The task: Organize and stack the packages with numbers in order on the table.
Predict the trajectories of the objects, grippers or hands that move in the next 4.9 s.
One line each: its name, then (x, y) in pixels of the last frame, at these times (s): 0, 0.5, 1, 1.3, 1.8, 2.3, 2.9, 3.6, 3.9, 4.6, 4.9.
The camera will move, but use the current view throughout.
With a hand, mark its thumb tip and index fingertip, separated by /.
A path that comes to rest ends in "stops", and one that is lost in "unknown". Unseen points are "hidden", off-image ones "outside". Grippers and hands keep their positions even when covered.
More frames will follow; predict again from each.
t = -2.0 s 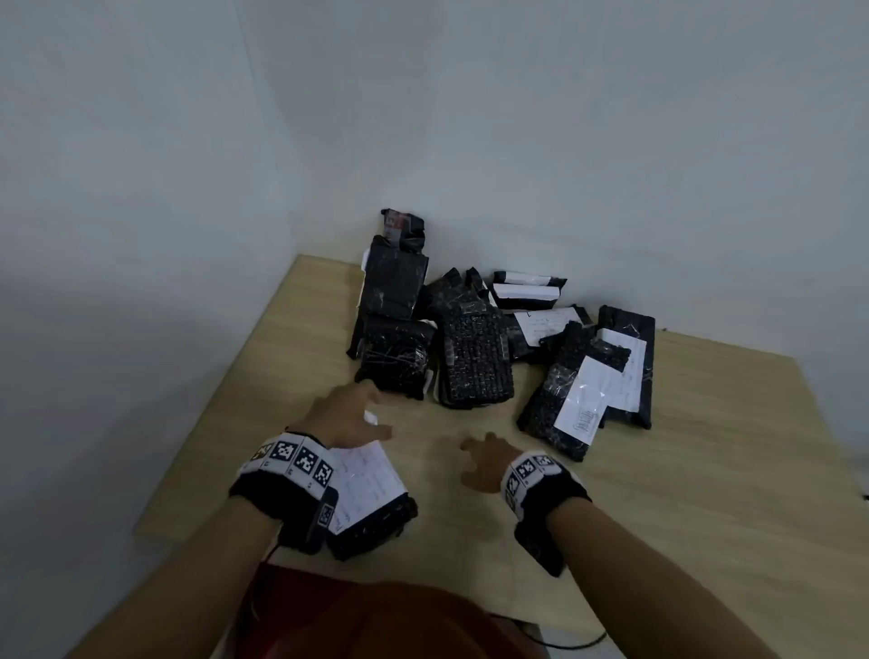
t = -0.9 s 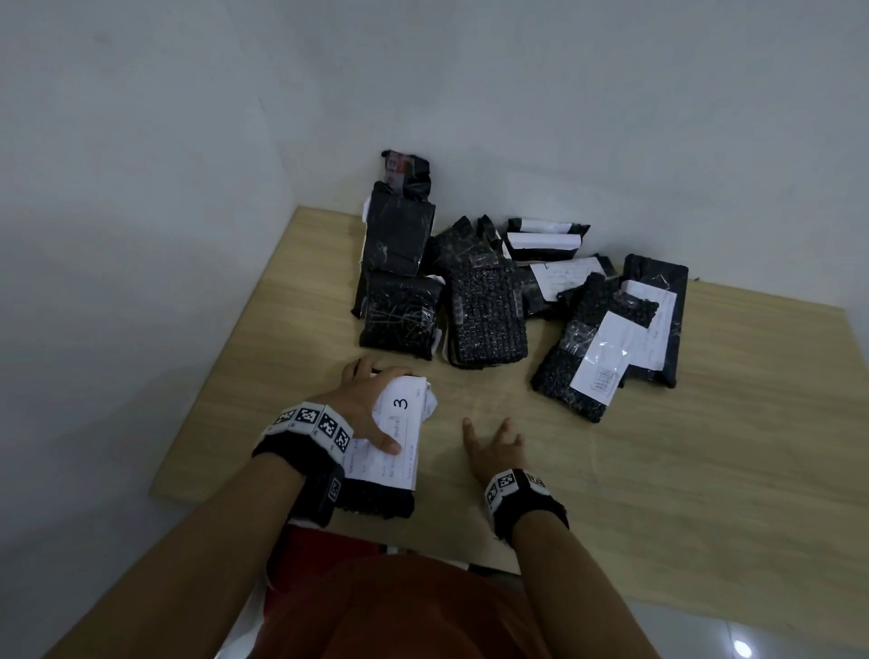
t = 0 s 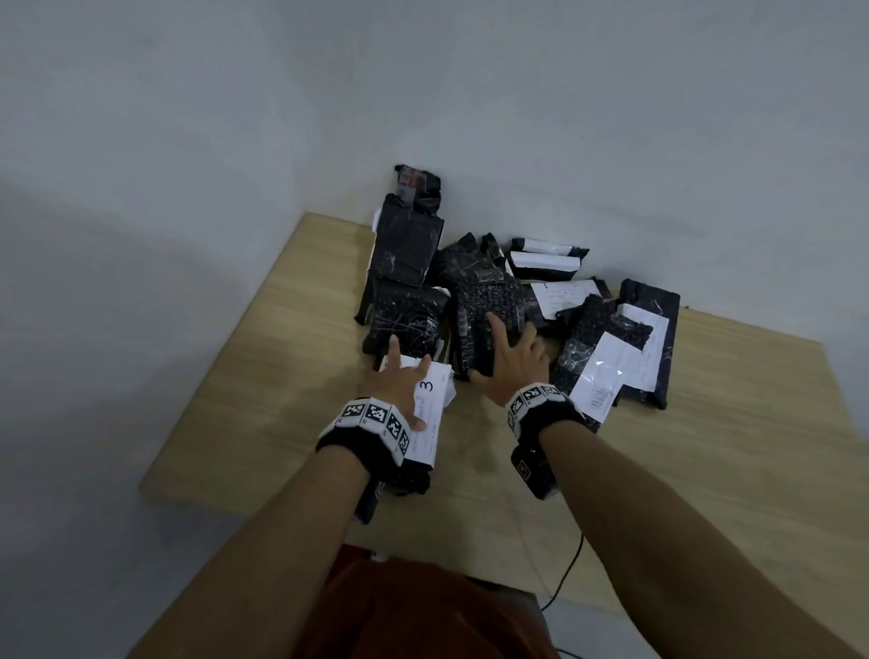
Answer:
thick black package labeled 3: (411, 423) (440, 427) (441, 430) (421, 438) (402, 443) (399, 441) (377, 419) (391, 394) (400, 402) (390, 387) (383, 478)
black bubble-wrap package labeled 2: (490, 323) (521, 320) (518, 342) (520, 366) (490, 364) (499, 389) (475, 391) (456, 423) (468, 419) (463, 401) (454, 475)
left hand: (420, 432)/(427, 355) (445, 438)/(454, 354) (445, 440)/(451, 357) (429, 447)/(428, 362) (410, 447)/(407, 366) (409, 447)/(407, 365) (382, 430)/(384, 351) (398, 406)/(396, 332) (411, 414)/(403, 345) (403, 397)/(394, 327) (414, 313)/(386, 301)
right hand: (469, 373)/(495, 316) (480, 362)/(522, 328) (485, 378)/(534, 344) (542, 386)/(536, 397) (496, 385)/(492, 336) (526, 442)/(531, 419) (458, 418)/(505, 409) (458, 428)/(490, 383) (466, 418)/(480, 366) (426, 452)/(430, 347) (437, 457)/(447, 343)

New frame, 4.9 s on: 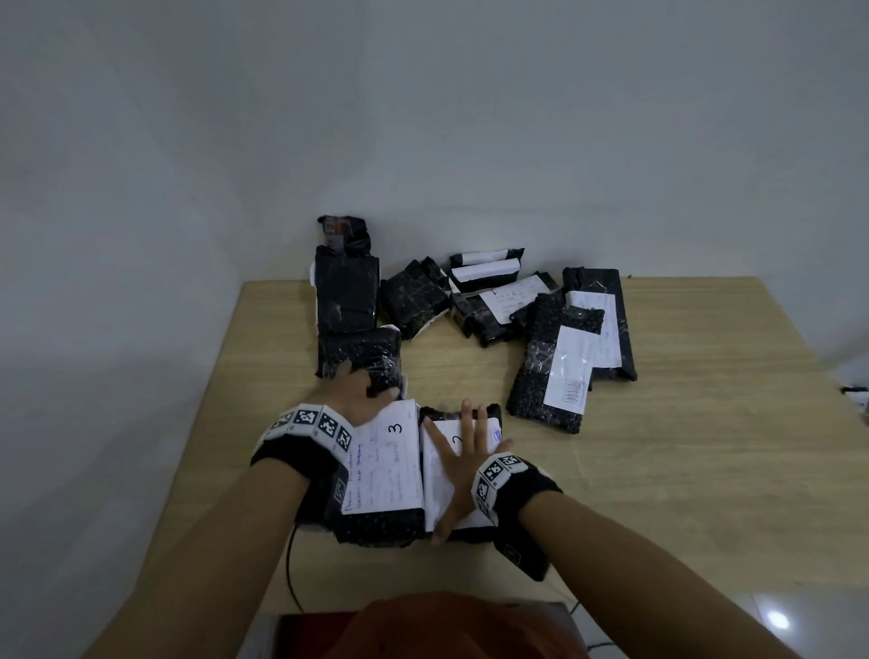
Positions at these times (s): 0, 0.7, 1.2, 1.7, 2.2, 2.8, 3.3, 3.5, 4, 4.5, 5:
small black package labeled 3: (361, 360) (353, 407) (338, 426) (372, 434) (435, 447) (434, 472) (371, 534) (358, 553) (338, 569) (343, 522) (368, 509)
left hand: (393, 393)/(367, 384) (337, 425)/(319, 386) (323, 450)/(310, 402) (339, 452)/(355, 412) (404, 480)/(403, 443) (373, 500)/(363, 488) (338, 484)/(336, 524) (335, 516)/(327, 548) (336, 507)/(315, 477) (375, 513)/(364, 493) (388, 511)/(375, 489)
right hand: (433, 536)/(429, 416) (417, 566)/(416, 459) (396, 597)/(397, 466) (397, 553)/(411, 480) (467, 428)/(469, 433) (471, 457)/(465, 460) (404, 534)/(413, 526) (390, 548)/(393, 547) (411, 561)/(410, 566) (416, 513)/(417, 518) (406, 439)/(408, 422)

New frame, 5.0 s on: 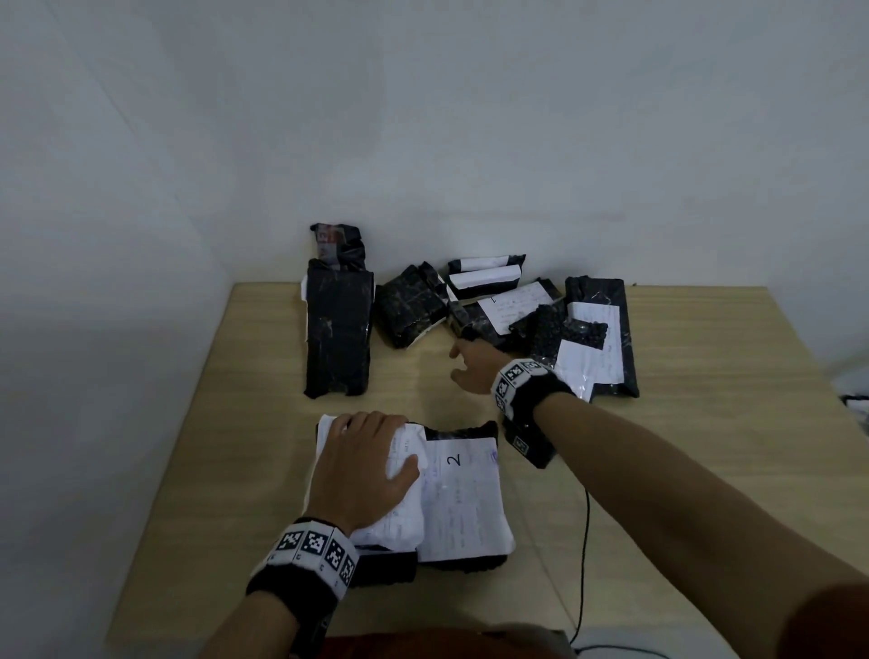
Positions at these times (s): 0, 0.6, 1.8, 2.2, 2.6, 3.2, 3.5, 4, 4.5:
small black package labeled 2: (411, 304) (526, 238) (527, 378) (524, 372) (545, 373) (492, 477) (486, 471) (519, 438) (474, 466)
left hand: (416, 458)/(407, 428) (492, 467)/(486, 422) (518, 481)/(512, 441) (493, 457)/(487, 421) (469, 451)/(462, 419) (439, 441)/(432, 412) (434, 435)/(428, 405) (424, 430)/(417, 401) (422, 413)/(415, 387)
right hand: (451, 373)/(455, 354) (520, 220)/(561, 241) (521, 386)/(580, 329) (522, 368)/(572, 335) (574, 358)/(569, 371) (530, 480)/(531, 484) (500, 479)/(514, 474) (550, 421)/(539, 369) (454, 415)/(450, 368)

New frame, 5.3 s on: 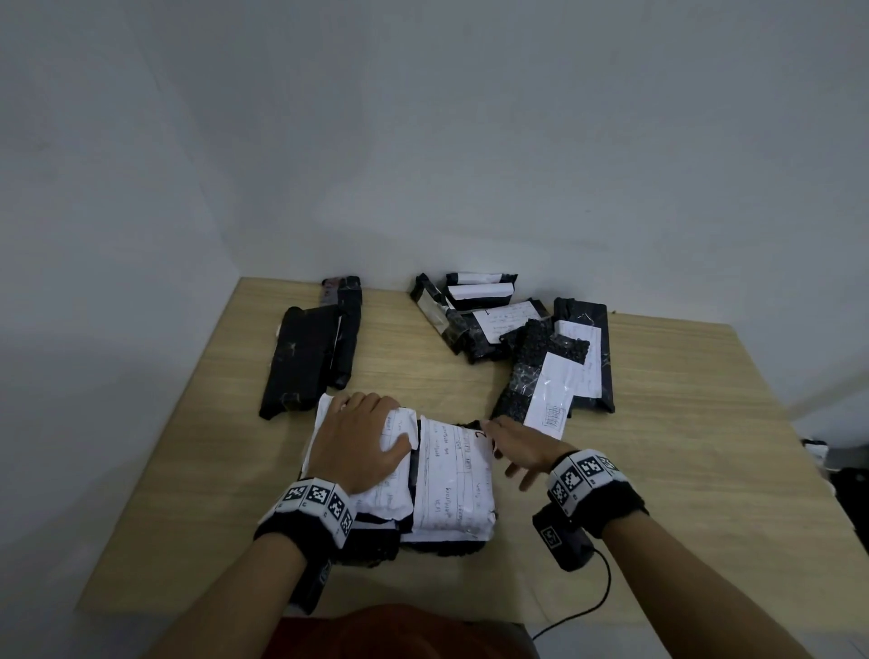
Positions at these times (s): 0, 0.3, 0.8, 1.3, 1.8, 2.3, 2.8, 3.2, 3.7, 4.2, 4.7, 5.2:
small black package labeled 2: (452, 477) (462, 518) stops
flat black package labeled 3: (300, 360) (300, 360) (300, 360) (361, 344) (365, 348) (358, 357) (374, 341) (417, 441) (455, 455) (436, 398) (407, 395) (386, 438)
left hand: (406, 435)/(398, 414) (395, 428)/(404, 407) (389, 373)/(402, 348) (336, 389)/(320, 377) (391, 389)/(348, 349) (383, 376)/(333, 355) (342, 324)/(381, 324) (339, 389)/(396, 373) (432, 443)/(425, 422) (408, 394)/(415, 384) (380, 373)/(381, 392) (358, 393)/(342, 416)
right hand: (480, 420)/(482, 439) (464, 400)/(466, 389) (425, 459)/(437, 413) (470, 495)/(481, 437) (486, 532)/(499, 469) (485, 561)/(495, 492) (447, 566)/(462, 491) (467, 474)/(462, 441) (457, 404)/(468, 383) (455, 384)/(460, 370) (437, 413)/(437, 400) (426, 427)/(428, 419)

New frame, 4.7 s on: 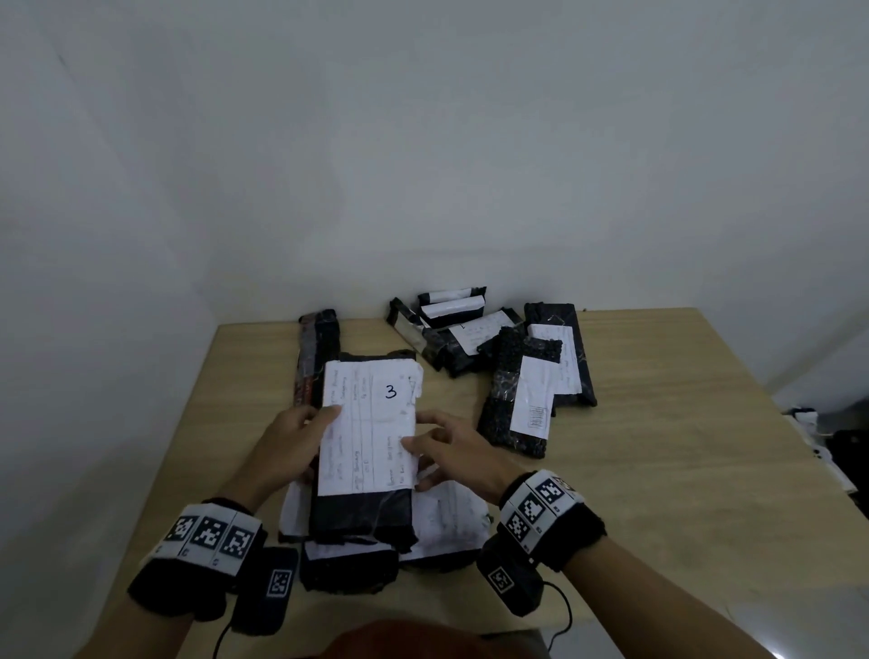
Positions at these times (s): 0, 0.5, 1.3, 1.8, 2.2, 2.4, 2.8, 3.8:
flat black package labeled 3: (367, 446) (346, 510) outside stops
long red-taped package labeled 3: (316, 356) (316, 356) (316, 356) (245, 407) (254, 385) (278, 373) (314, 409) outside
left hand: (336, 407)/(339, 425) (313, 434)/(297, 461) (284, 415)/(255, 458) (289, 458)/(228, 470) (239, 453)/(207, 448) (215, 441)/(203, 446) (182, 461)/(181, 436) (303, 512)/(288, 534)
right hand: (404, 444)/(402, 426) (393, 463)/(395, 449) (467, 518)/(458, 507) (456, 639)/(441, 604) (453, 634)/(434, 585) (451, 639)/(433, 599) (462, 554)/(443, 538) outside/(371, 557)

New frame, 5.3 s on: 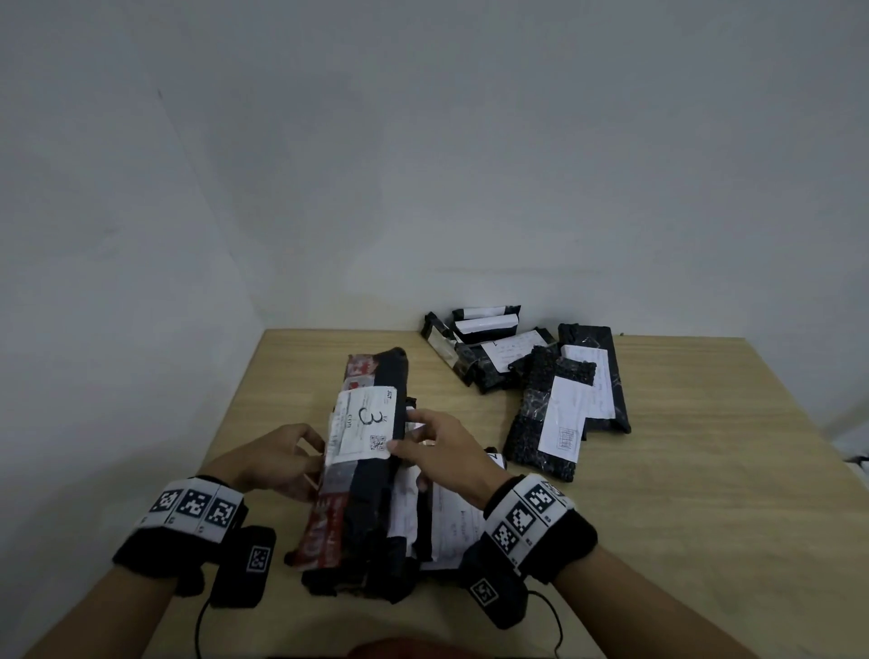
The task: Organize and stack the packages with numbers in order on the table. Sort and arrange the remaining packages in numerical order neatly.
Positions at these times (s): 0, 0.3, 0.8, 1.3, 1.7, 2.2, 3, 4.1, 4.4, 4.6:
long red-taped package labeled 3: (356, 462) (419, 483) (451, 537) (500, 541) (450, 333) stops
black bubble-wrap package labeled 1: (551, 413) (551, 413) (551, 413) (551, 413) (551, 413) (570, 415) (587, 401) (519, 448) (515, 422) (515, 422)
left hand: (329, 462)/(321, 456) (362, 491)/(351, 493) (365, 515)/(364, 520) (395, 487)/(387, 511) (340, 509)/(336, 531) (342, 644)/(327, 647) (420, 578)/(360, 563) (436, 507)/(358, 489) (438, 486)/(355, 469) unknown
right hand: (389, 441)/(391, 419) (429, 477)/(444, 443) (428, 510)/(435, 491) (453, 484)/(491, 504) (503, 450)/(505, 465) (585, 457)/(585, 469) (588, 437)/(601, 445) (536, 494)/(538, 419) (560, 392)/(562, 372) (584, 362)/(595, 327)

